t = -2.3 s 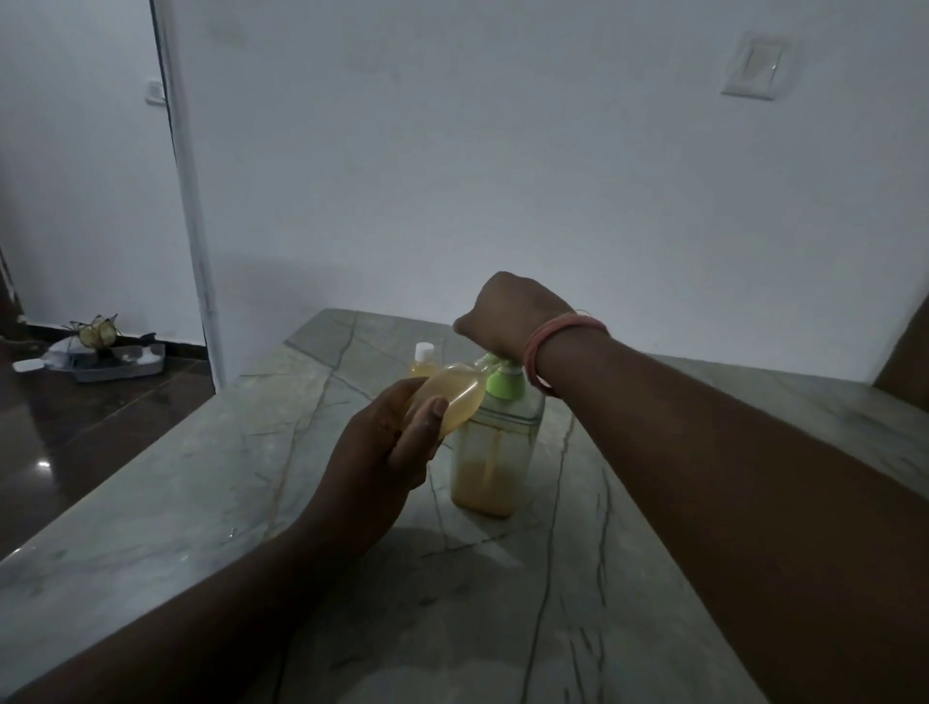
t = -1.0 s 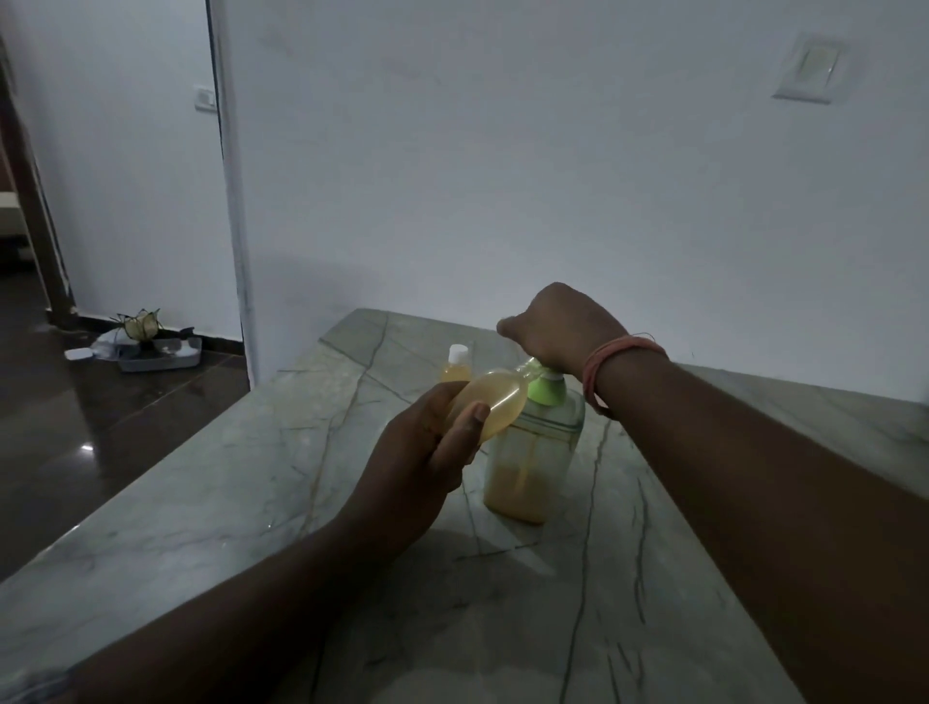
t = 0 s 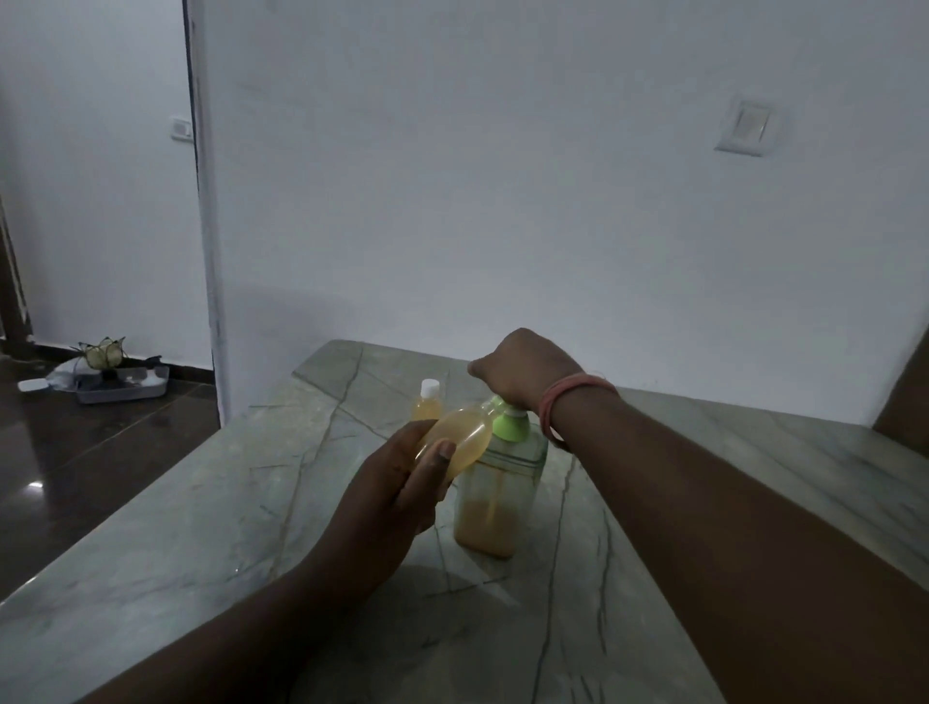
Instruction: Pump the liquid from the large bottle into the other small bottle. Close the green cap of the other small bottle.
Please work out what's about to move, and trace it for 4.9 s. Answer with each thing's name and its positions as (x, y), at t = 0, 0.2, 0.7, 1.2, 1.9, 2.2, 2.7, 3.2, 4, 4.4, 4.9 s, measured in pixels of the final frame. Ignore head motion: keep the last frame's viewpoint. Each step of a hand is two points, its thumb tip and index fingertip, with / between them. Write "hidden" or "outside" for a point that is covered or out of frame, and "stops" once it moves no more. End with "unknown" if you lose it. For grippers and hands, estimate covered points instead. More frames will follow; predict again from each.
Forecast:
small clear bottle of yellow liquid (green-capped): (456, 443) (459, 445) (375, 406) (300, 409) (355, 434) (355, 441) (375, 448) (353, 429) (380, 446) stops
small green cap: hidden (355, 480) (358, 481) (360, 482) (389, 403) (383, 405) (391, 397) (365, 395) (398, 403) (412, 414) (396, 408)
large clear bottle with green pump: (498, 494) (501, 494) (519, 503) stops
left hand: (451, 448)/(462, 436) (447, 445)/(464, 437) (360, 409)/(376, 402) (292, 414)/(289, 404) (345, 439)/(344, 418) (347, 450)/(352, 425) (369, 449)/(376, 432) (357, 446)/(363, 433) (377, 461)/(382, 435) (384, 454)/(382, 421) (362, 459)/(373, 429)
right hand: (481, 362)/(497, 377) (488, 347)/(512, 366) (425, 270)/(449, 340) (333, 487)/(348, 466) (388, 401)/(383, 374) (378, 403)/(380, 372) (390, 400)/(387, 378) (357, 396)/(403, 381) (386, 390)/(384, 406) (385, 391)/(415, 414) (381, 395)/(385, 419)

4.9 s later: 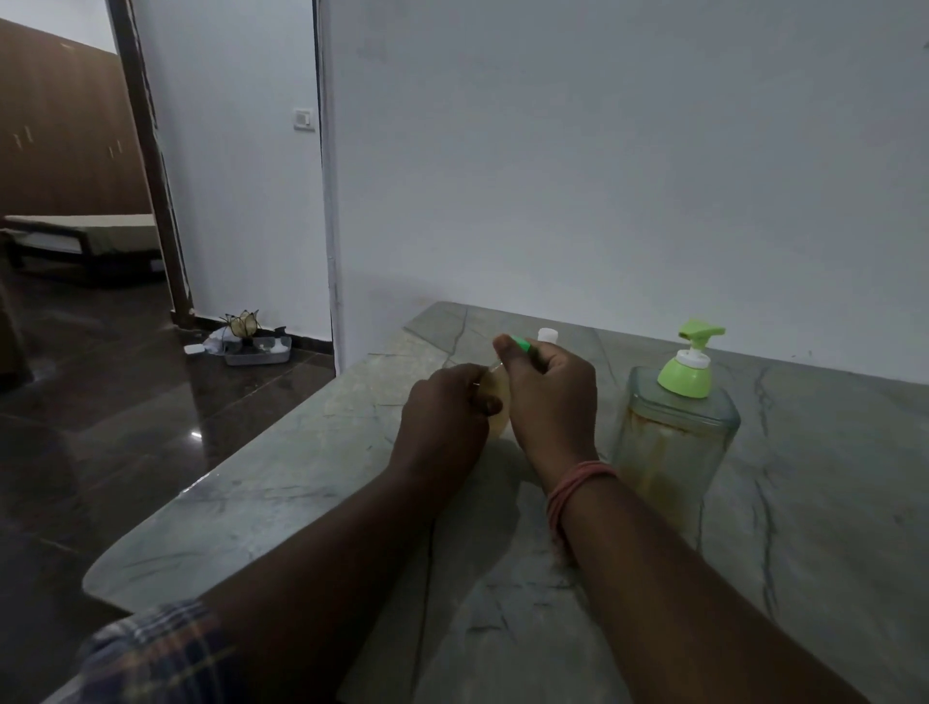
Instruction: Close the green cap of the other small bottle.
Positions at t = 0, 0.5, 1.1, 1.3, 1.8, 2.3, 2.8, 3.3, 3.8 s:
small clear bottle of yellow liquid (green-capped): (495, 398) (469, 352) (495, 388) (495, 391) (489, 368) stops
small green cap: (521, 347) (467, 309) (517, 368) (500, 365) (498, 325) stops
large clear bottle with green pump: (671, 454) (671, 454) (671, 454) (671, 454) (671, 454) (671, 454) (671, 454) (665, 459) (647, 380)
left hand: (480, 403)/(491, 373) (479, 357)/(459, 344) (473, 369)/(480, 356) (478, 382)/(484, 379) (488, 367)/(475, 368) (490, 378)/(479, 351) (465, 399)/(477, 382) (649, 370)/(662, 401) (628, 326)/(632, 337)
right hand: (505, 333)/(507, 360) (496, 378)/(498, 379) (506, 403)/(508, 388) (497, 405)/(493, 398) (491, 402)/(491, 388) (487, 409)/(495, 393) (506, 444)/(509, 446) (765, 395)/(716, 400) (691, 334)/(666, 336)

